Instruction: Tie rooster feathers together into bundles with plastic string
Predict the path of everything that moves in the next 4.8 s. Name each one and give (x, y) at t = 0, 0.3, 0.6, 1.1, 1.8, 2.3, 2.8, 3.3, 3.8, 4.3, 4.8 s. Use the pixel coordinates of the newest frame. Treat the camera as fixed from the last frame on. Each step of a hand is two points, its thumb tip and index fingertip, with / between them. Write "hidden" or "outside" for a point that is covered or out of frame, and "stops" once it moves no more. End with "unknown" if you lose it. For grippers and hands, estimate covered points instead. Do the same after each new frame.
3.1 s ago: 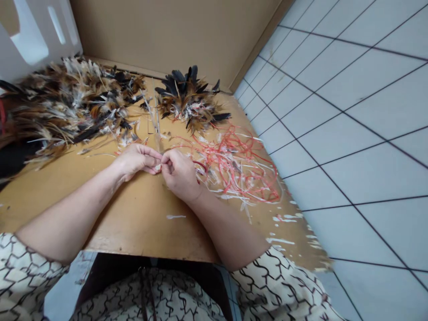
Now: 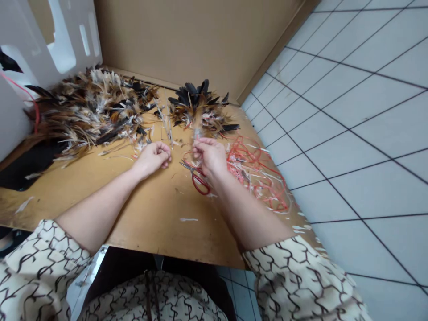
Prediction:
left hand: (168, 156)/(168, 153) (166, 155)/(166, 151) (166, 155)/(167, 151) (166, 158)/(169, 153) (167, 158)/(172, 153) (163, 159)/(168, 153) (163, 160)/(167, 153) (160, 159)/(165, 151) (156, 151)/(161, 147) (108, 133)/(118, 128) (89, 128)/(98, 117)

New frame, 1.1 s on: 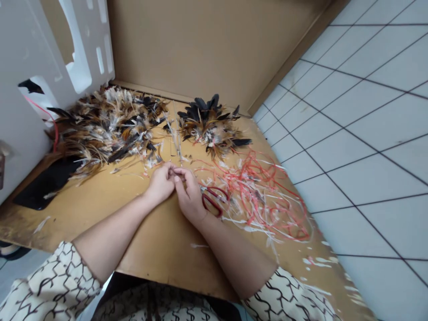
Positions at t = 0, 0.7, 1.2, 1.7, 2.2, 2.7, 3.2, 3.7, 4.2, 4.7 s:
left hand: (174, 178)/(178, 173) (176, 178)/(180, 172) (172, 179)/(176, 173) (171, 180)/(175, 173) (169, 179)/(174, 170) (164, 171)/(170, 166) (118, 154)/(128, 147) (101, 148)/(109, 136) (122, 142)/(128, 141) (118, 148)/(129, 134)
right hand: (175, 176)/(172, 171) (179, 177)/(173, 172) (176, 178)/(169, 175) (175, 180)/(167, 176) (174, 179)/(168, 175) (172, 178)/(167, 174) (171, 180)/(166, 177) stops

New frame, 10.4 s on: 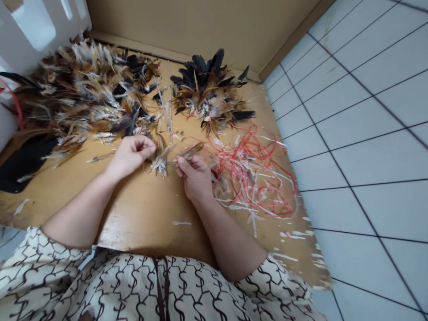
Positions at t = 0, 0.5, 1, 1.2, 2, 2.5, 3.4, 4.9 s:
bunch of brown and grey rooster feathers: (187, 153) (184, 155) (185, 152) (182, 153) (168, 158) (168, 156) (167, 156) (174, 155)
left hand: (159, 150)/(156, 154) (152, 162)/(153, 166) (153, 166)/(154, 168) (153, 168)/(155, 170) (154, 163)/(155, 166) (152, 162)/(155, 165) (152, 162)/(153, 164) (155, 161)/(152, 167)
right hand: (176, 156)/(182, 162) (174, 156)/(181, 163) (180, 156)/(184, 164) (180, 158)/(180, 164) (173, 164)/(169, 167) (173, 164)/(169, 168) (164, 170)/(164, 171) (170, 160)/(179, 174)

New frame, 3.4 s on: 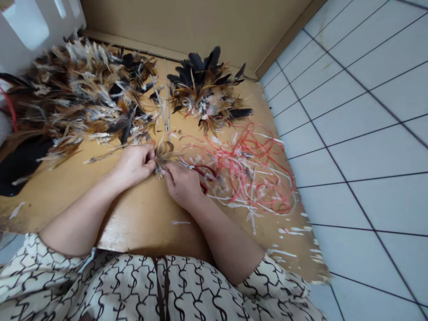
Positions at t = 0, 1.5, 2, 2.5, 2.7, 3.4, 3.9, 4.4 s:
bunch of brown and grey rooster feathers: (165, 155) (171, 154) (176, 156) (178, 158) (178, 156) (179, 151) stops
left hand: (150, 161)/(151, 163) (153, 160)/(150, 167) (174, 162)/(164, 165) (169, 164)/(168, 170) (173, 162)/(166, 166) (178, 167)/(169, 167) (176, 167)/(167, 170) (171, 166)/(166, 160)
right hand: (162, 170)/(162, 170) (168, 159)/(177, 173) (166, 160)/(170, 171) (166, 161)/(172, 169) (167, 160)/(174, 168) (168, 161)/(172, 169) (164, 164)/(168, 168) (167, 161)/(171, 167)

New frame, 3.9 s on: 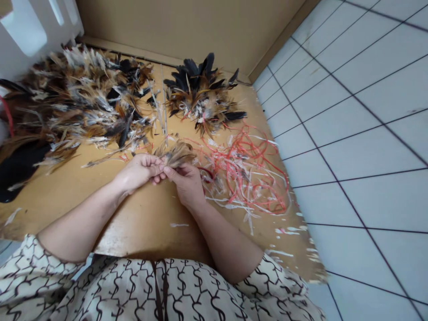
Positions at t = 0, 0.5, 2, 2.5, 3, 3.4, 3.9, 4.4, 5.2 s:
left hand: (173, 170)/(165, 173) (169, 169)/(164, 163) (151, 166)/(151, 172) (166, 169)/(162, 170) (161, 167)/(156, 171) (160, 174)/(150, 176) (153, 176)/(150, 180) (156, 161)/(153, 162) (168, 165)/(160, 160)
right hand: (161, 167)/(165, 171) (164, 164)/(168, 169) (167, 162)/(172, 170) (164, 164)/(169, 170) (168, 161)/(174, 169) (169, 161)/(175, 169) (168, 161)/(174, 169) (166, 162)/(173, 171) (163, 165)/(170, 173)

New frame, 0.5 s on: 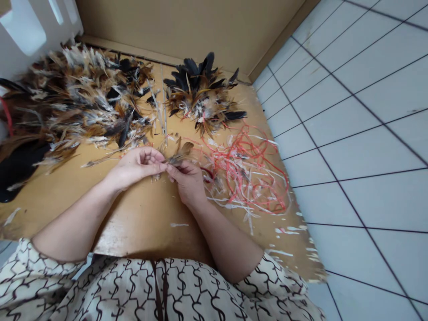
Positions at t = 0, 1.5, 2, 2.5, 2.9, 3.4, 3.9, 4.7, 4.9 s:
left hand: (168, 169)/(163, 162) (151, 165)/(150, 171) (165, 169)/(162, 170) (161, 167)/(156, 171) (160, 174)/(150, 176) (153, 175)/(150, 180) (156, 161)/(153, 162) (168, 164)/(160, 160) (168, 165)/(161, 158)

